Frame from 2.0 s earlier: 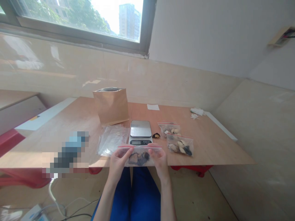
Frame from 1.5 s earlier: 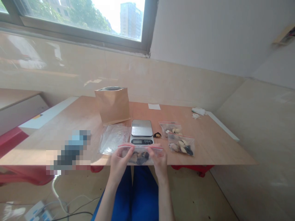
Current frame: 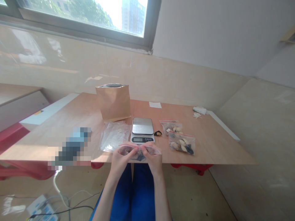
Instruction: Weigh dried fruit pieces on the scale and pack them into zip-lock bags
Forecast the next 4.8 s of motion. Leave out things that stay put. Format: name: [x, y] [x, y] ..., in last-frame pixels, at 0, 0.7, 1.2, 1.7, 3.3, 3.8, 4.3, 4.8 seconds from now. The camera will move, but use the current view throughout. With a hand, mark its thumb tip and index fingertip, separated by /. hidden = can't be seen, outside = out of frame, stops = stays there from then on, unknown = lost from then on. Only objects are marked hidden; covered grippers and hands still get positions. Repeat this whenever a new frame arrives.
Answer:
filled zip-lock bag of dried fruit: [139, 153] [141, 152] [160, 151] [184, 149] [180, 134] stops
brown kraft paper pouch: [114, 103] [114, 103] [114, 103] [114, 103] [120, 122] stops
left hand: [139, 147]/[138, 150] [137, 145]/[137, 146] [138, 135]/[149, 142] [138, 136]/[144, 142] [115, 133]/[118, 132] [114, 134]/[118, 131] [114, 131]/[118, 128] [116, 130]/[119, 126]
right hand: [142, 145]/[140, 148] [150, 142]/[141, 146] [178, 135]/[171, 146] [175, 141]/[179, 135] [118, 137]/[115, 131] unknown

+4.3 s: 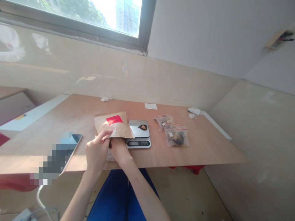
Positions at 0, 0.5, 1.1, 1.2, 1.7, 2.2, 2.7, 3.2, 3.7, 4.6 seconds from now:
left hand: [108, 136]/[111, 132] [110, 135]/[113, 130] [115, 133]/[117, 131] [116, 131]/[117, 130] [110, 128]/[113, 125] [106, 128]/[108, 126] [105, 129]/[108, 126] [110, 133]/[111, 130] [110, 134]/[113, 132] [112, 136]/[114, 133]
right hand: [110, 138]/[106, 129] [114, 141]/[110, 134] [121, 141]/[115, 135] [122, 141]/[115, 135] [138, 133]/[138, 129] [140, 125]/[139, 121] [137, 133]/[136, 128] [115, 136]/[110, 127] unknown

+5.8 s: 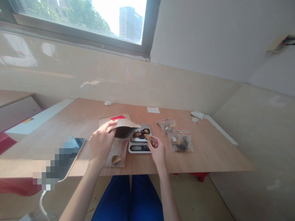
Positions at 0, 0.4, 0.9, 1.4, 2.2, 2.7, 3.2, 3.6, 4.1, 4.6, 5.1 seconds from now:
brown kraft paper pouch: [120, 126] [119, 117] [114, 110] [112, 107] stops
tan dried fruit slice: [116, 160] [116, 160] [116, 160] [116, 160] [121, 147] [135, 130] hidden hidden hidden hidden hidden
left hand: [114, 127]/[115, 123] [113, 111]/[113, 106] [107, 102]/[101, 95] [115, 147]/[117, 145] [123, 149]/[125, 146] [136, 131]/[137, 126] [121, 146]/[124, 142] [121, 147]/[125, 142] [120, 147]/[124, 142] [120, 150]/[121, 146] [120, 147]/[119, 147]
right hand: [149, 141]/[150, 137] [151, 137]/[150, 132] [150, 135]/[149, 131] [152, 135]/[152, 131] [159, 145]/[162, 143] [160, 144]/[161, 143] [151, 139]/[149, 138] [144, 129]/[144, 129] [135, 129]/[135, 127] [143, 124]/[139, 124] [111, 179]/[105, 180]

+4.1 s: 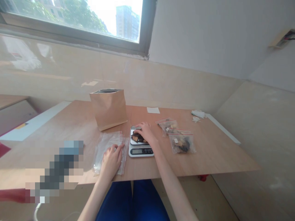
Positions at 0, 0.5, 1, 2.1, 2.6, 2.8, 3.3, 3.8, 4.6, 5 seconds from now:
brown kraft paper pouch: [110, 109] [110, 109] [110, 109] [110, 109] [119, 125] [118, 129] [117, 130] [120, 127] [111, 110] [111, 110]
left hand: [120, 151]/[124, 145] [120, 154]/[121, 149] [120, 151]/[119, 151] [104, 111]/[99, 102] [111, 130]/[100, 120] [111, 142]/[112, 136] [110, 145]/[109, 140] [107, 130]/[108, 127] [117, 145]/[116, 139] [119, 148]/[118, 142]
right hand: [135, 131]/[135, 129] [143, 126]/[139, 126] [110, 187]/[104, 188] [124, 177]/[117, 179] [118, 174]/[115, 158] [118, 151]/[114, 141] unknown

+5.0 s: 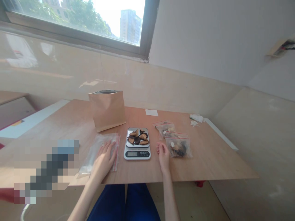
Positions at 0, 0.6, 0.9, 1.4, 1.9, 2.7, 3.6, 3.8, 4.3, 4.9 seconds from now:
clear zip-lock bag: [102, 152] [102, 152] [102, 152] [102, 153] [116, 153] [117, 146] [117, 146] [120, 147] [116, 144] [117, 145]
handful of dried fruit pieces: [137, 138] [137, 138] [137, 138] [137, 138] [137, 138] [137, 138] [139, 137] [129, 135] [115, 148] [115, 150]
left hand: [114, 150]/[114, 143] [111, 151]/[114, 143] [111, 152]/[114, 143] [111, 150]/[114, 143] [115, 151]/[116, 143] [105, 139]/[109, 134] [105, 140]/[109, 136] [109, 141]/[112, 136] [104, 140]/[106, 135] [103, 141]/[105, 135]
right hand: [160, 143]/[156, 144] [157, 144]/[154, 145] [157, 144]/[153, 145] [158, 144]/[154, 145] [125, 147]/[124, 148] [144, 143]/[143, 133] [144, 135]/[143, 133] [134, 130]/[131, 131] [135, 127]/[132, 125] [130, 136]/[130, 137]

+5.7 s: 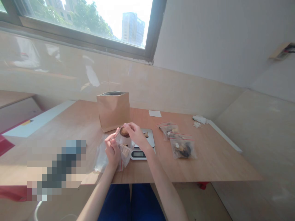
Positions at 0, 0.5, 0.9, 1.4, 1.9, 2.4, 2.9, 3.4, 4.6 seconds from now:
clear zip-lock bag: [124, 150] [121, 144] [125, 150] [131, 160] [126, 151] [142, 164] [146, 170] [147, 168] [140, 170]
handful of dried fruit pieces: [125, 152] [122, 147] [126, 152] [131, 161] [125, 150] [141, 166] [146, 174] [147, 171] [139, 174]
left hand: [113, 139]/[114, 135] [108, 136]/[110, 132] unknown
right hand: [125, 123]/[122, 128] [138, 136]/[140, 130] [143, 136]/[141, 135] [133, 145]/[128, 140] [130, 160]/[139, 141] [156, 156]/[152, 157] [171, 158]/[159, 156] [171, 159]/[160, 162] [168, 164]/[152, 162]

